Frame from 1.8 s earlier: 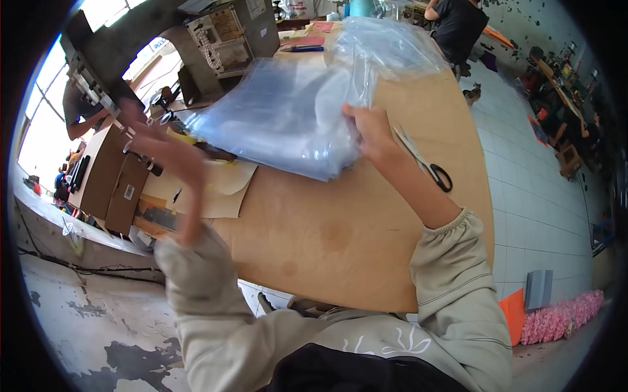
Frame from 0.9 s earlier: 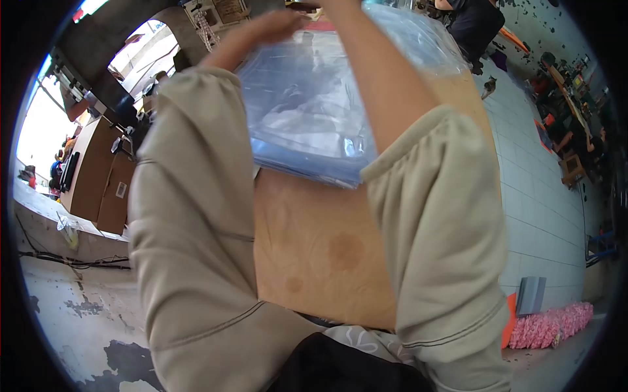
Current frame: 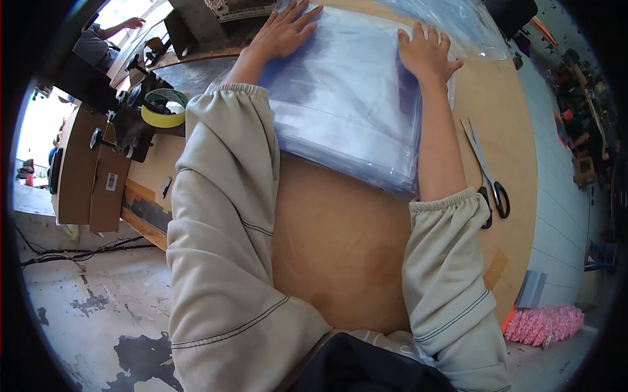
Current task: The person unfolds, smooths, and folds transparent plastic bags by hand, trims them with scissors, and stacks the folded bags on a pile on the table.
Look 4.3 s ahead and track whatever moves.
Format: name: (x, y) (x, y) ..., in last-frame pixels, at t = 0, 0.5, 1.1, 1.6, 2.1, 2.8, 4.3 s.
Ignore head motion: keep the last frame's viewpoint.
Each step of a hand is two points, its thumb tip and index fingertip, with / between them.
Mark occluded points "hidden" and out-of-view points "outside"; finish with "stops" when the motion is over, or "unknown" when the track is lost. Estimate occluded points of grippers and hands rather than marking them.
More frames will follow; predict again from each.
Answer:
stack of bluish clear plastic bags: (343, 98) (339, 106) (360, 99) stops
single transparent plastic bag: hidden hidden hidden (487, 26) (517, 216) (447, 292) (438, 277)
right hand: (403, 34)/(419, 23) (402, 38)/(422, 25) (456, 32)/(462, 26) (526, 48)/(525, 45) (583, 242)/(584, 248) (540, 235)/(537, 219) (488, 334)/(488, 331)

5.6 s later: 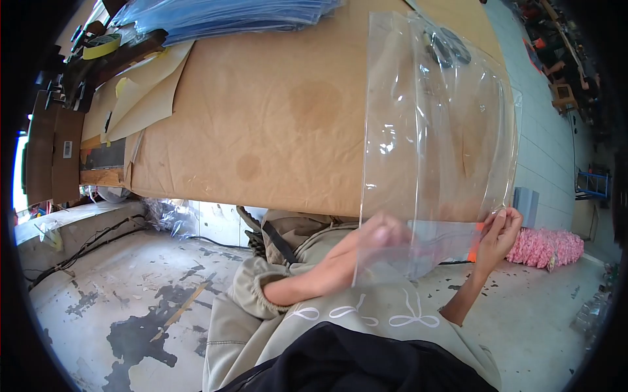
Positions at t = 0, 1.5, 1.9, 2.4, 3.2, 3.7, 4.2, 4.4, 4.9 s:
single transparent plastic bag: (437, 152) (441, 150) (446, 149) (428, 138) (414, 102) (409, 116) (407, 116) (402, 126) (402, 115)
left hand: (378, 226)/(409, 243) (409, 131)/(406, 117) (412, 65)/(402, 72) (372, 37)/(349, 38) (377, 27)/(371, 20) (357, 35)/(372, 25) (359, 27)/(369, 24) (318, 13)/outside (371, 43)/(365, 38)
right hand: (503, 210)/(501, 210) (513, 216)/(514, 217) (526, 214)/(532, 200) (419, 31)/(413, 24) (414, 26)/(405, 18) (411, 37)/(405, 29) (419, 34)/(411, 31) (428, 29)/(424, 27) (419, 24)/(418, 29)

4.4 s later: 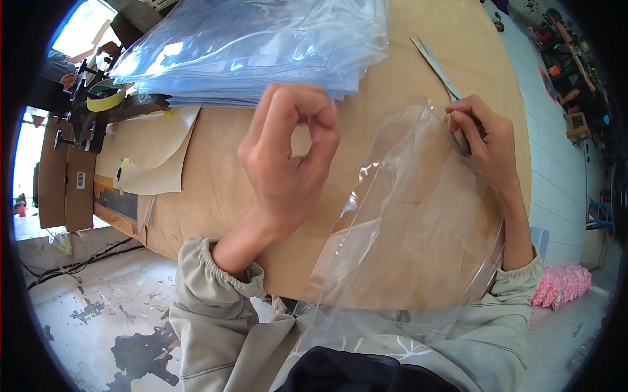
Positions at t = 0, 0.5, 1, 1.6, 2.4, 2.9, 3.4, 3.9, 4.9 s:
single transparent plastic bag: (407, 230) (406, 232) (407, 235) (410, 245) (410, 248) (406, 250) (403, 254) (400, 248) (400, 254)
left hand: (327, 120)/(333, 103) (385, 159)/(380, 145) (386, 151)/(377, 133) (397, 162)/(386, 162) (386, 150)/(375, 139) (385, 178)/(376, 149) (372, 126)/(375, 131) (371, 147)/(367, 129) (367, 148)/(348, 153)
right hand: (453, 115)/(448, 111) (443, 111)/(442, 115) (425, 116)/(425, 111) (447, 96)/(435, 105) (424, 113)/(419, 113) (399, 116)/(388, 116) (406, 121)/(398, 124) (407, 126)/(405, 124) (382, 125)/(383, 125)

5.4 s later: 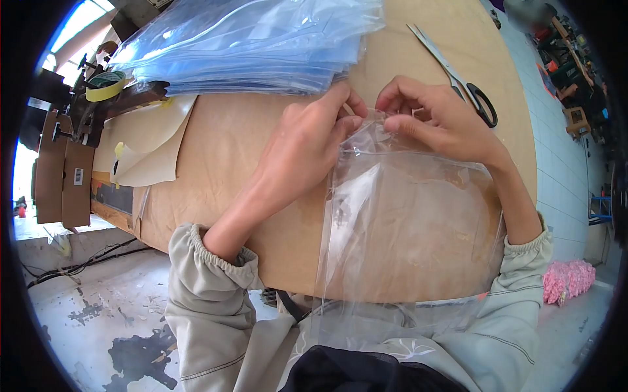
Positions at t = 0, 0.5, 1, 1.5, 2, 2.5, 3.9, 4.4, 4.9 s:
single transparent plastic bag: (404, 240) (405, 238) (406, 248) (392, 269) (386, 251) (383, 248) (403, 243) (423, 231) (458, 287)
left hand: (355, 119)/(356, 113) (357, 128)/(342, 134) (353, 172)/(336, 128) (327, 345)/(313, 328) (300, 310)/(302, 312) (288, 305)/(296, 302) (377, 216)/(382, 148) (371, 343)/(397, 308) (450, 384)/(470, 356)
right hand: (386, 117)/(387, 111) (373, 121)/(390, 112) (378, 116)/(395, 107) (350, 153)/(348, 139) (358, 107)/(363, 99) (355, 102)/(362, 92) (395, 144)/(373, 120) (465, 270)/(462, 258) (432, 290)/(439, 260)

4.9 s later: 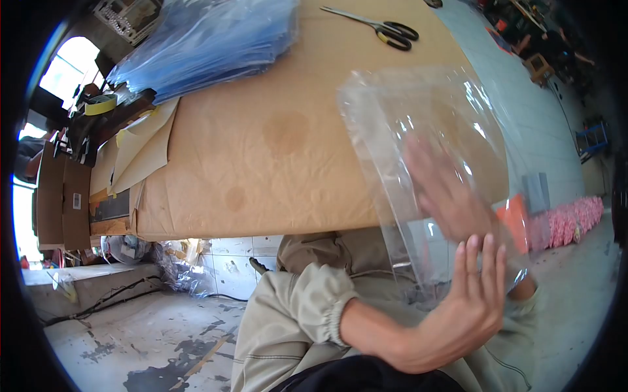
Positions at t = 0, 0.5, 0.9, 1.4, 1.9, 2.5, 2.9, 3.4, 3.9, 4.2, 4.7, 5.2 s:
single transparent plastic bag: (437, 176) (432, 169) (430, 167) (422, 156) (418, 154) (418, 156) (414, 154) (411, 148) (419, 154) (424, 159) stops
left hand: (485, 294)/(491, 249) (485, 302)/(502, 247) (342, 148)/(334, 103) (333, 100)/(329, 82) (333, 99)/(331, 76) (329, 101)/(327, 95) (331, 93)/(326, 84) (334, 85)/(328, 87) (361, 147)/(358, 127) (353, 158)/(354, 123) (335, 58)/(338, 70) (344, 74)/(340, 66)
right hand: (419, 202)/(406, 158) (361, 100)/(357, 72) (371, 96)/(357, 80) (369, 97)/(355, 71) (371, 96)/(355, 75) (364, 98)/(349, 75) (361, 84)/(353, 64) (356, 86)/(353, 59) (356, 80)/(350, 57) (373, 109)/(355, 73) (376, 121)/(352, 85) (386, 126)/(367, 90)

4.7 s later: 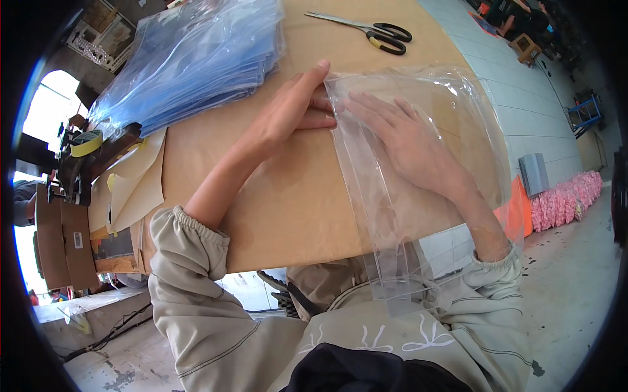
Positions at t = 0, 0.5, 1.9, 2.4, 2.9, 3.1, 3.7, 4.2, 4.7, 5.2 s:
single transparent plastic bag: (427, 176) (429, 179) (412, 155) (403, 138) (408, 131) (406, 135) (400, 124) (407, 140) (403, 155) (401, 154)
left hand: (329, 76)/(332, 85) (340, 92)/(333, 80) (303, 82)/(323, 60) (309, 97)/(317, 59) (360, 134)/(355, 85) (362, 134)/(354, 84) (362, 131)/(356, 83) (352, 119)/(346, 78) (316, 66)/(312, 60) (314, 68)/(320, 58)
right hand: (377, 139)/(350, 104) (388, 144)/(365, 107) (390, 228)/(365, 151) (363, 230)/(340, 151) (347, 68)/(346, 62) (340, 48)/(342, 47) (338, 57)/(328, 54) (343, 57)/(329, 44) (344, 50)/(339, 48) (345, 50)/(342, 48)

